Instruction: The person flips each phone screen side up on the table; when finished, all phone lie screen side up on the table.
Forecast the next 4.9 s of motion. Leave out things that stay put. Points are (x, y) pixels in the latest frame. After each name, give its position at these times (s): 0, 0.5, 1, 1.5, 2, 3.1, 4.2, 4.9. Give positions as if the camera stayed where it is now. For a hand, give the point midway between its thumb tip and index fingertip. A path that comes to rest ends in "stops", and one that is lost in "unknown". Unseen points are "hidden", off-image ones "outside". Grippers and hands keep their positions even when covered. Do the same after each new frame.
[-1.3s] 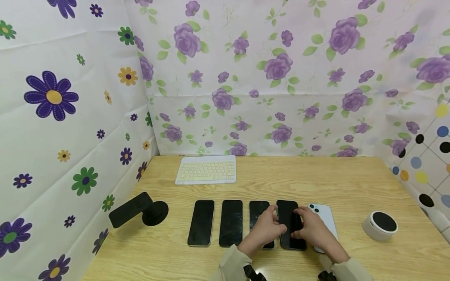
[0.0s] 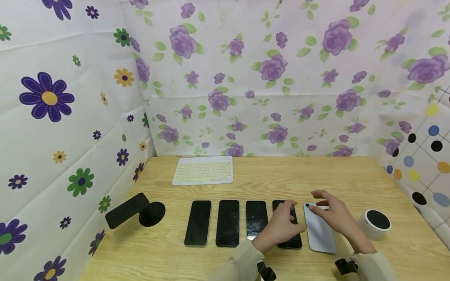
left hand: (297, 212) (309, 220) (314, 227) (317, 234) (314, 237) (322, 228) (315, 214) (314, 213)
right hand: (305, 198) (314, 199) (312, 204) (314, 208) (315, 208) (322, 203) (314, 200) (308, 209)

